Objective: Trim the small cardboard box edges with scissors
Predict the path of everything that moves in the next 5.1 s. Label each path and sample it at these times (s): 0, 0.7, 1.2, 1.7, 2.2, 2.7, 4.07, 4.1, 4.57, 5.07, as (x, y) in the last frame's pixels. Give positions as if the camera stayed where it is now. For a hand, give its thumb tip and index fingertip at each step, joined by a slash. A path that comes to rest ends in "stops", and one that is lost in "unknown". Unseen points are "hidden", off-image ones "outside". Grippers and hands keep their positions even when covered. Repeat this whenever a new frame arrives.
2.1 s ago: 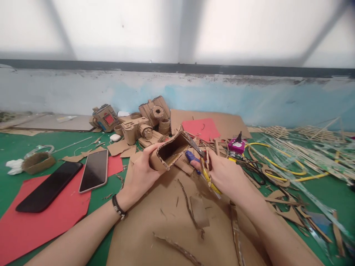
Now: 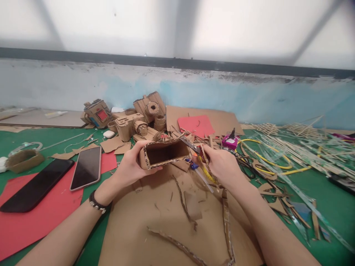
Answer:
small open cardboard box: (165, 154) (162, 156) (149, 148) (158, 156) (163, 160) (166, 164) (171, 175) (171, 176) (172, 193) (163, 180)
scissors with yellow and red handles: (200, 156) (201, 153) (204, 152) (198, 160) (194, 158) (195, 158) (198, 158) (198, 159) (193, 163) (196, 158)
left hand: (160, 165)/(153, 144) (157, 167)/(155, 144) (138, 151)/(139, 135) (150, 167)/(149, 134) (156, 178)/(156, 136) (160, 179)/(157, 142) (161, 180)/(165, 146) (160, 179)/(164, 146) (160, 187)/(173, 162) (153, 175)/(162, 152)
right hand: (196, 155)/(202, 158) (190, 155)/(197, 160) (191, 158)/(200, 156) (188, 163)/(196, 163) (211, 163)/(201, 163) (210, 162)/(201, 162) (204, 161)/(202, 166) (204, 162)/(203, 167) (185, 166)/(194, 170) (186, 165)/(198, 165)

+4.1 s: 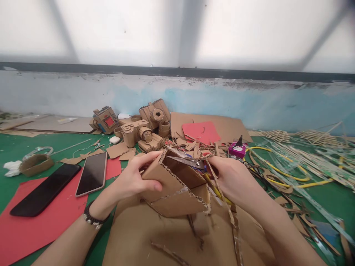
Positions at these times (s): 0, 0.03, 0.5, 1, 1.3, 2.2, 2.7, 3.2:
small open cardboard box: (175, 184) (175, 186) (176, 205) (167, 189) (167, 199) (159, 231) (153, 223) (152, 218)
scissors with yellow and red handles: (203, 166) (203, 167) (198, 172) (202, 166) (201, 171) (191, 178) stops
left hand: (165, 190)/(169, 154) (164, 189)/(169, 154) (164, 198)/(177, 171) (157, 185)/(166, 160) (153, 182)/(166, 170) (143, 181)/(163, 181) (142, 172)/(161, 183) (147, 171)/(166, 182)
right hand: (210, 170)/(208, 176) (210, 171)/(209, 176) (190, 175)/(200, 179) (191, 174)/(203, 174) (189, 179)/(199, 176) (184, 188)/(195, 182) (181, 185)/(194, 182) (182, 184)/(198, 184)

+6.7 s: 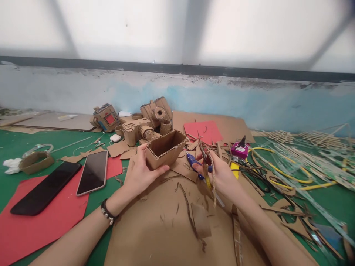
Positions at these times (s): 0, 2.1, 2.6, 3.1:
small open cardboard box: (165, 150) hidden (181, 160) (176, 160)
scissors with yellow and red handles: (204, 160) hidden (218, 153) hidden

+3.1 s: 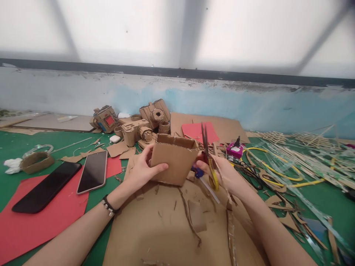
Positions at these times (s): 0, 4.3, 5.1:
small open cardboard box: (174, 159) (163, 146) (132, 127)
scissors with yellow and red handles: hidden (213, 155) (205, 146)
left hand: (168, 163)/(161, 147) (161, 156)/(152, 142) (135, 137)/(123, 131)

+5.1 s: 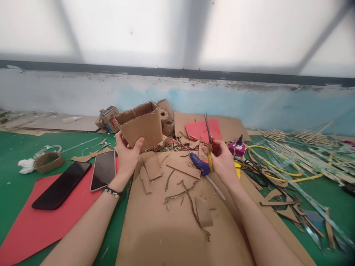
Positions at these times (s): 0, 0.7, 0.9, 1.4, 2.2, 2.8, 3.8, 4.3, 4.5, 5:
small open cardboard box: (140, 127) (158, 144) (155, 142) (153, 143) (154, 146) (154, 149) (160, 152) (163, 154) (167, 157) (166, 159)
scissors with yellow and red handles: (210, 144) (202, 153) (199, 153) (196, 154) (196, 158) (195, 160) (194, 157) (196, 159) (197, 158) (198, 162)
left hand: (144, 137)/(131, 131) (145, 146)/(143, 134) (143, 142)/(140, 133) (141, 142)/(139, 134) (143, 145)/(140, 134) (144, 147)/(143, 136) (149, 149)/(149, 138) (154, 151)/(152, 140) (158, 153)/(155, 142) (158, 154)/(156, 142)
right hand: (200, 146)/(208, 144) (192, 157)/(200, 151) (189, 157)/(196, 151) (190, 159)/(195, 155) (187, 162)/(199, 166) (188, 163)/(197, 165) (188, 161)/(199, 168) (194, 164)/(199, 167) (198, 165)/(200, 165) (200, 168)/(200, 168)

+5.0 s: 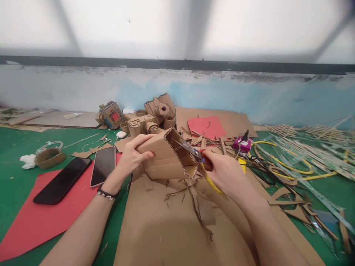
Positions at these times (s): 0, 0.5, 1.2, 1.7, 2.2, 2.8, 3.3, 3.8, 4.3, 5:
small open cardboard box: (166, 154) (170, 157) (174, 157) (174, 161) (176, 166) (174, 169) (172, 158) (173, 157) (173, 159) (174, 163)
left hand: (158, 150)/(156, 138) (160, 153)/(160, 140) (162, 149)/(160, 142) (163, 153)/(162, 145) (166, 156)/(165, 147) (163, 157)/(163, 147) (162, 153)/(159, 143) (163, 154)/(158, 144) (163, 154)/(158, 145) (162, 155)/(160, 147)
right hand: (202, 164)/(202, 164) (200, 162)/(201, 162) (201, 159)/(203, 160) (198, 160)/(200, 163) (203, 160)/(202, 161) (194, 161)/(200, 164) (201, 162)/(201, 163) (205, 161)/(203, 162) (205, 161)/(202, 160) (199, 160)/(202, 163)

